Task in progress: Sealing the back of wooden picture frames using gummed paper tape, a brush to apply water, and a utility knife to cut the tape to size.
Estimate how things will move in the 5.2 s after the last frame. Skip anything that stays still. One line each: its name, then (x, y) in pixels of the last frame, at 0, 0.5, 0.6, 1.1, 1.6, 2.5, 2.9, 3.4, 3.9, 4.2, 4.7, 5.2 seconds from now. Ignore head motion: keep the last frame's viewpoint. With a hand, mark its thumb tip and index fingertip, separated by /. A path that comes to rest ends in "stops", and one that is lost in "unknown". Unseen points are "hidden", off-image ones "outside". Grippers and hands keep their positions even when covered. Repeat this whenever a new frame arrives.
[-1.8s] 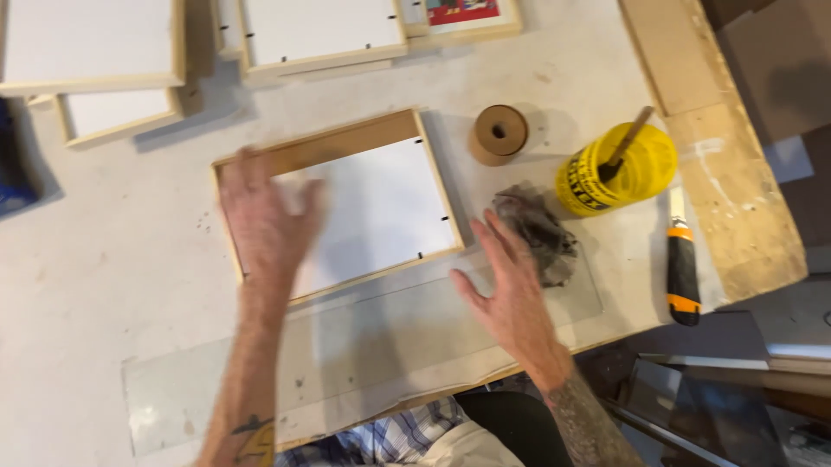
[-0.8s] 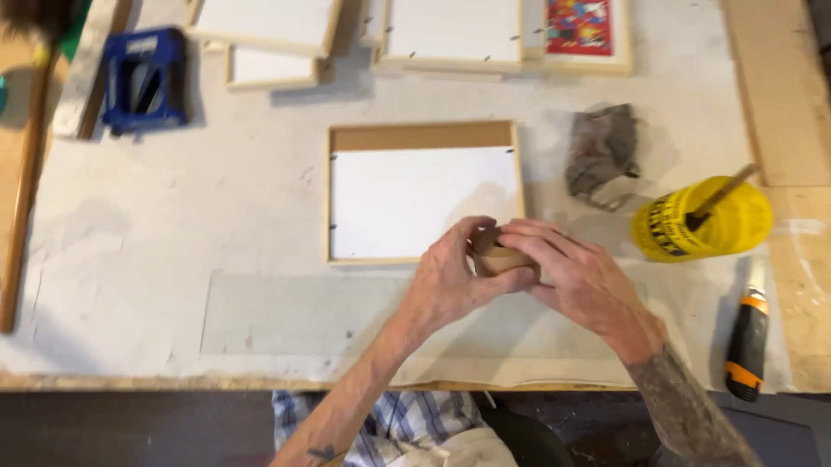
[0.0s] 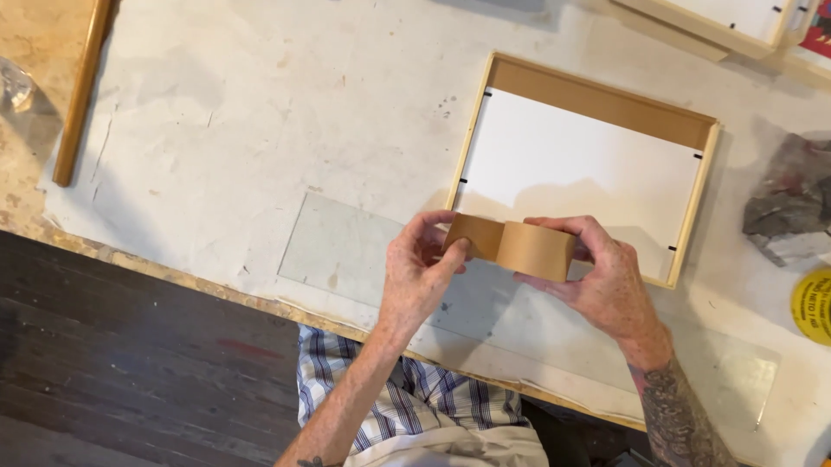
roll of brown paper tape: (536, 250) (549, 218) (551, 217) (552, 219) (552, 220) (766, 292) (764, 297) (801, 299) (801, 299) hidden hidden hidden
strip of brown paper tape: (475, 237) (489, 214) (491, 213) (491, 213) (490, 213) (576, 243) (575, 245) (567, 242) (566, 241) stops
left hand: (467, 244)/(458, 217) (464, 219)/(462, 201) (467, 210)/(460, 209) (468, 220)/(455, 223) (464, 224)/(458, 223) (456, 231)/(468, 222) (461, 231)/(466, 222) (460, 232)/(459, 226) stops
right hand: (515, 281)/(541, 225) (534, 254)/(563, 206) (537, 251)/(566, 202) (535, 253)/(565, 207) (534, 254)/(562, 208) (752, 321)/(748, 262) (757, 324)/(748, 266) (676, 276)/(679, 280) (680, 277)/(677, 276) (675, 273)/(676, 267) (679, 259)/(679, 256) (668, 280)/(679, 259)

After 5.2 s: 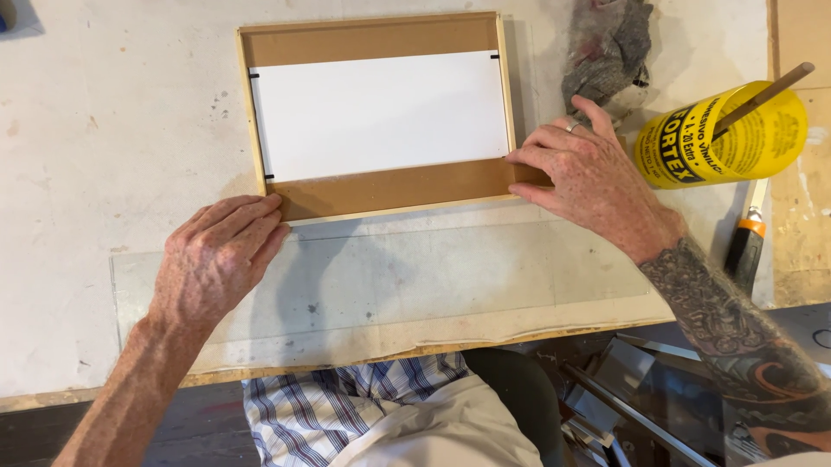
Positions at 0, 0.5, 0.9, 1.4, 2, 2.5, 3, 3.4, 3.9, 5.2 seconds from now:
roll of brown paper tape: hidden hidden hidden (594, 150) (565, 174) (570, 154) stops
strip of brown paper tape: (393, 188) (393, 188) (413, 182) (410, 158) (585, 353) (600, 308) (595, 283) (590, 277) (592, 278) (587, 282)
left hand: (283, 227)/(280, 217) (282, 228)/(279, 218) (307, 195)/(287, 200) (493, 162)/(499, 147) (578, 297)/(570, 285) (606, 255)/(593, 207) (614, 213)/(605, 181) (603, 198)/(592, 182) (611, 208)/(602, 189) (582, 213)/(584, 202)
right hand: (513, 184)/(515, 160) (514, 186)/(515, 166) (537, 170)/(535, 145) (573, 162)/(624, 116) (595, 159)/(584, 137) (606, 258)/(620, 224) (640, 204)/(634, 189) (633, 209)/(637, 183) (610, 201)/(618, 193) (615, 223)/(621, 212)

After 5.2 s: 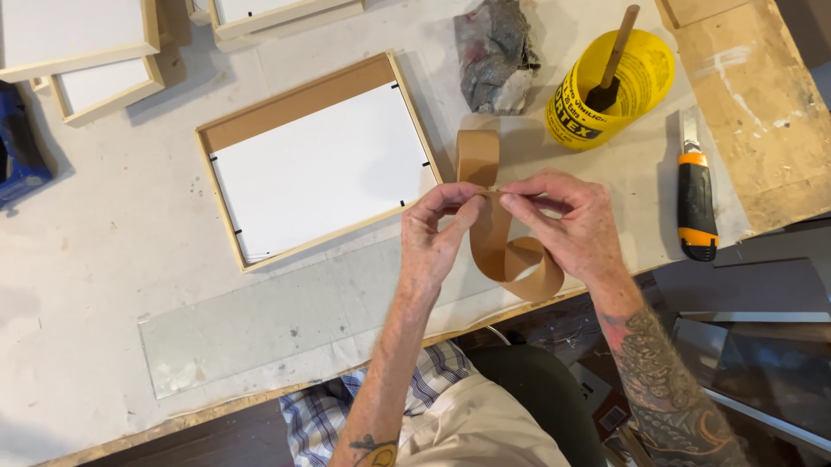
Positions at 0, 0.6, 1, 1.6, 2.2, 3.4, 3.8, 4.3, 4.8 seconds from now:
strip of brown paper tape: (500, 259) (488, 252) (480, 247) (493, 257) (477, 253) (483, 254) (478, 258) (496, 253) (493, 202)
black and orange utility knife: (695, 192) (695, 192) (695, 192) (695, 192) (719, 197) (573, 184) (585, 183) (583, 183) (686, 193)
left hand: (483, 199)/(482, 190) (493, 193)/(497, 193) (484, 202)/(492, 188) (480, 206)/(488, 204) (466, 196)/(469, 180) (491, 209)/(486, 186) (491, 212)/(487, 187) (497, 218)/(492, 184) (472, 145)/(481, 134)
right hand: (501, 200)/(505, 190) (504, 206)/(503, 199) (507, 206)/(508, 199) (577, 205)/(581, 198) (703, 221)/(731, 190) (585, 183)/(559, 165) (601, 194)/(585, 164) (591, 197)/(589, 167) (672, 211)/(705, 184)

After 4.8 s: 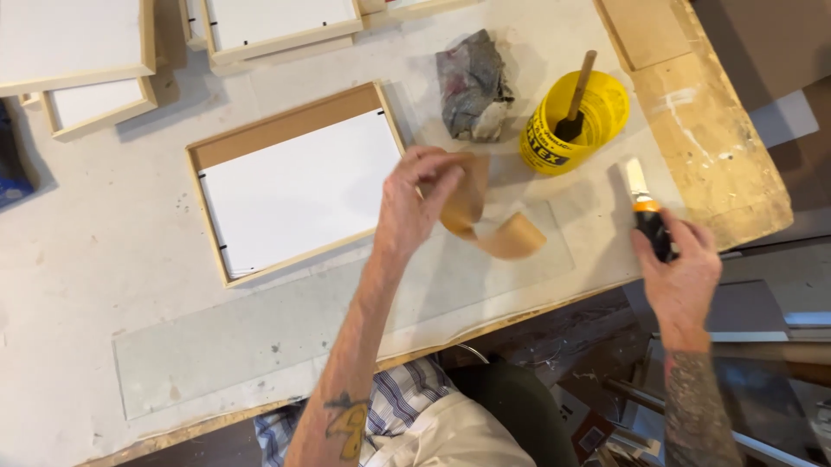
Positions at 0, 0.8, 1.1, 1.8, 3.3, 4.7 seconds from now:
strip of brown paper tape: (475, 223) (377, 360) (363, 368) (418, 341) (392, 335) (400, 311)
black and orange utility knife: (648, 218) (644, 248) stops
left hand: (456, 170)/(464, 161) (352, 312)/(370, 283) (339, 305)/(371, 304) (337, 314)/(321, 260) (313, 310)/(313, 297) (301, 319)/(309, 308)
right hand: (636, 235)/(664, 210) (471, 185)/(453, 149) (461, 173)/(448, 151) (381, 316)/(373, 271) (423, 368)/(421, 351) (431, 337)/(437, 303)

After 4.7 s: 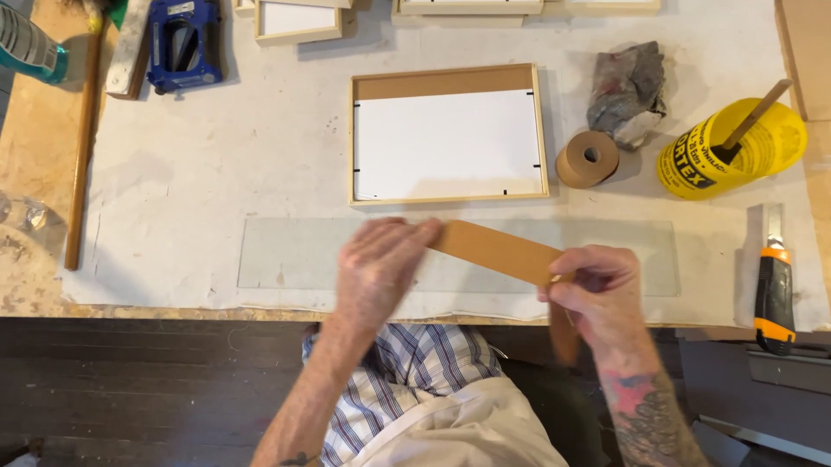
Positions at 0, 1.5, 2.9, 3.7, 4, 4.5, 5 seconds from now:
strip of brown paper tape: (519, 259) (460, 250) (460, 250) (455, 253) (451, 252) stops
foam brush with wooden handle: (749, 123) (742, 151) (736, 220) (422, 245) (471, 251) (600, 246) (520, 253)
left hand: (428, 238)/(439, 230) (719, 208)/(733, 120) (500, 245)/(504, 217) (382, 263)/(380, 249) stops
right hand: (535, 295)/(549, 267) (732, 150)/(742, 164) (788, 245)/(740, 244) (425, 244)/(426, 237) (478, 251)/(480, 242) (609, 245)/(611, 240) (530, 253)/(531, 245)

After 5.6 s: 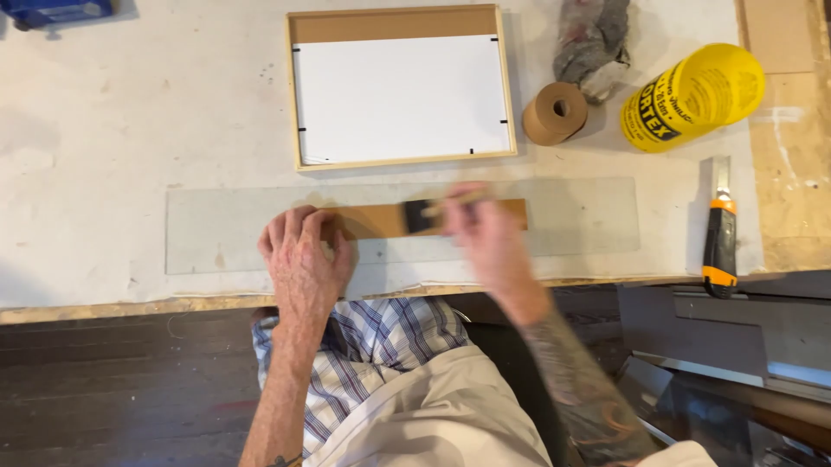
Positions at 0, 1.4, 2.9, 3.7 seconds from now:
roll of brown paper tape: (554, 113) (554, 113) (554, 113) (550, 95)
foam brush with wooden handle: (444, 208) (323, 211) (802, 79) (721, 80)
left hand: (339, 240)/(333, 219) (490, 262)/(456, 239) (433, 245)/(455, 214) (444, 237)/(449, 209)
right hand: (449, 206)/(449, 197) (301, 218)/(318, 211) outside (548, 124)/(556, 61)

